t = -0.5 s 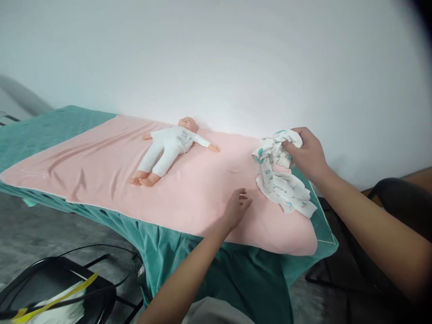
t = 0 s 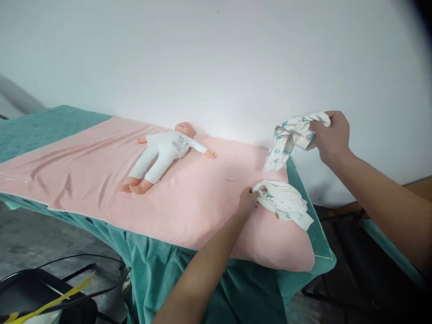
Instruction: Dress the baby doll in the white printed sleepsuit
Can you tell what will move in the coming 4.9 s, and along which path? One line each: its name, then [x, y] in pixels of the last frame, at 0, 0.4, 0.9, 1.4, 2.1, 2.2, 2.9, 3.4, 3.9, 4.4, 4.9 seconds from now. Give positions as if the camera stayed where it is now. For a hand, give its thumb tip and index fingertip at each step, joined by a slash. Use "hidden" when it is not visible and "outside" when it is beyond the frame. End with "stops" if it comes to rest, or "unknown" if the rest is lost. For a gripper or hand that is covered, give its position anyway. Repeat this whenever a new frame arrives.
baby doll: [168, 148] [168, 148] [168, 148] [168, 148] [168, 148] [168, 148] [168, 148] [168, 148] [168, 148] [167, 149] [169, 138]
white printed sleepsuit top: [282, 202] [240, 192] [224, 187] [229, 171] [219, 192] [216, 188] [224, 179] [223, 175] [219, 176] [202, 171] [202, 171]
white printed sleepsuit pants: [292, 135] [279, 175] [283, 184] stops
left hand: [258, 194]/[257, 193] [223, 164]/[226, 166] [223, 165]/[222, 163] [191, 174]/[194, 174] [199, 169]/[200, 168] [197, 167]/[195, 167] [213, 164]/[216, 163] [222, 164]/[221, 154] [219, 171]/[219, 164] [144, 150]/[144, 151] [153, 139]/[160, 141]
right hand: [314, 124]/[316, 117] [293, 197]/[291, 196] [239, 171]/[236, 169] [273, 174]/[263, 174] [237, 173]/[238, 173] [247, 170]/[249, 170] [241, 170]/[239, 165] [234, 165]/[240, 160] [225, 173]/[226, 167] [189, 138]/[196, 137] [184, 116]/[196, 118]

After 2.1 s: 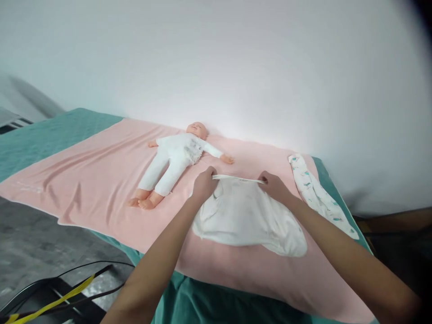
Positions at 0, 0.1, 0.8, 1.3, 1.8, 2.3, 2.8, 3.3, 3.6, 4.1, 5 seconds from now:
baby doll: [178, 152] [178, 152] [178, 152] [178, 152] [178, 152] [178, 154] [181, 142] [255, 176] [255, 176] [256, 184] [259, 186]
white printed sleepsuit top: [243, 213] [240, 209] [246, 193] [245, 187] [240, 189] [221, 186] [221, 186] [221, 186] [227, 190] [226, 189] [229, 186]
left hand: [216, 178]/[216, 177] [214, 177]/[211, 177] [231, 171]/[234, 170] [241, 171]/[239, 158] [238, 180]/[237, 171] [155, 156]/[154, 157] [164, 145]/[171, 147] [248, 185]/[240, 177] [226, 174]/[223, 170] [208, 167]/[210, 171] [217, 169]/[217, 169]
right hand: [260, 183]/[261, 183] [274, 180]/[275, 180] [264, 178]/[261, 172] [255, 172]/[262, 166] [245, 182]/[245, 174] [203, 141]/[210, 139] [197, 116]/[209, 117] [261, 149]/[265, 148] [250, 149]/[255, 146] [222, 164]/[226, 160] [237, 161]/[239, 156]

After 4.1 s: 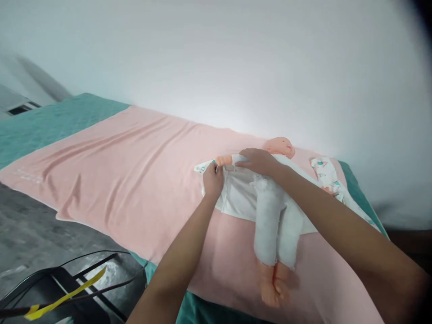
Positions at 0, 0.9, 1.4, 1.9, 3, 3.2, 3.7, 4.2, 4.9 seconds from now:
baby doll: [275, 191] [287, 198] [283, 189] [278, 192] [296, 182] [299, 179] [287, 179] [313, 181] hidden
white printed sleepsuit top: [240, 193] [246, 193] [251, 192] [272, 182] [310, 203] [337, 194] [424, 191] [366, 178] [368, 209]
left hand: [219, 166]/[220, 170] [229, 169]/[229, 169] [246, 159]/[241, 166] [279, 189]/[278, 190] [300, 176]/[305, 174] [292, 179]/[293, 177] [290, 176]/[291, 172] [275, 159]/[273, 159] [254, 155]/[259, 149]
right hand: [236, 164]/[239, 159] [254, 162]/[256, 155] [292, 176]/[296, 168] [280, 185]/[282, 175] [313, 192]/[314, 199] [358, 183]/[350, 188] [336, 163]/[328, 169] [284, 173]/[278, 160] [301, 241]/[289, 217]

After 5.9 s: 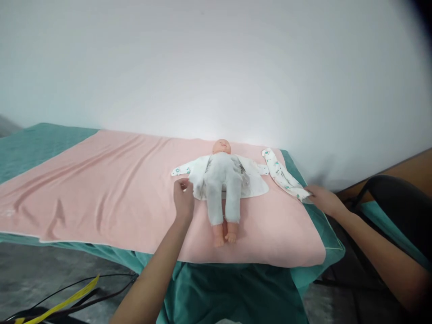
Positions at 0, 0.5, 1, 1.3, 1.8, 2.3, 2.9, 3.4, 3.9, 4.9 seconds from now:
white printed sleepsuit pants: [283, 185] [270, 206] [220, 274] [195, 300] [205, 236] [222, 242] [224, 241] [231, 239] [227, 260] [234, 210]
left hand: [193, 185]/[190, 182] [281, 169]/[281, 149] [221, 138]/[206, 151] [191, 170]/[200, 170] [192, 161]/[203, 160] [250, 190]/[245, 169] [228, 206]/[232, 193] [230, 214]/[233, 205] [233, 234]/[235, 230] [233, 181]/[232, 181]

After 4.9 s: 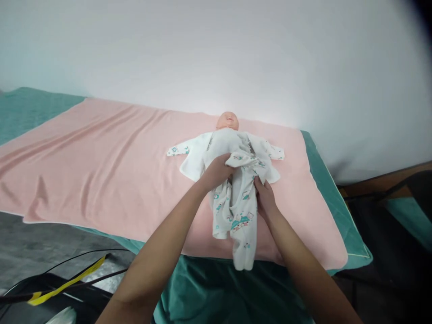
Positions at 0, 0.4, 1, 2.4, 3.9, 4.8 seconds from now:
white printed sleepsuit pants: [239, 205] [245, 217] [243, 185] [225, 212] [220, 212] [222, 187]
left hand: [240, 168]/[239, 168] [245, 211]/[246, 209] [237, 170]/[237, 167] [211, 204]/[221, 192] [196, 193]/[197, 190] [213, 149]/[212, 153]
right hand: [256, 175]/[251, 171] [256, 184]/[253, 182] [257, 154]/[256, 154] [220, 195]/[222, 191] [222, 195]/[227, 196] [243, 148]/[245, 151]

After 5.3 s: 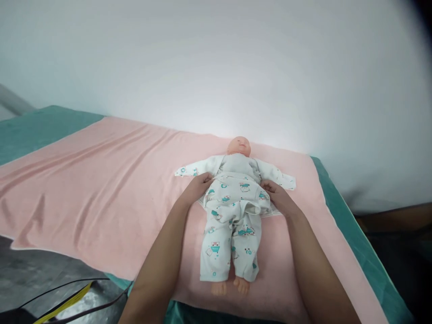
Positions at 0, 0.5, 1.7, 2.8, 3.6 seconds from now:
left hand: [218, 182]/[213, 186] [242, 181]/[241, 178] [215, 182]/[218, 184] [225, 179]/[228, 173] [225, 177]/[224, 178]
right hand: [259, 190]/[260, 189] [255, 181]/[254, 182] [261, 191]/[258, 188] [256, 185]/[257, 183] [249, 184]/[253, 184]

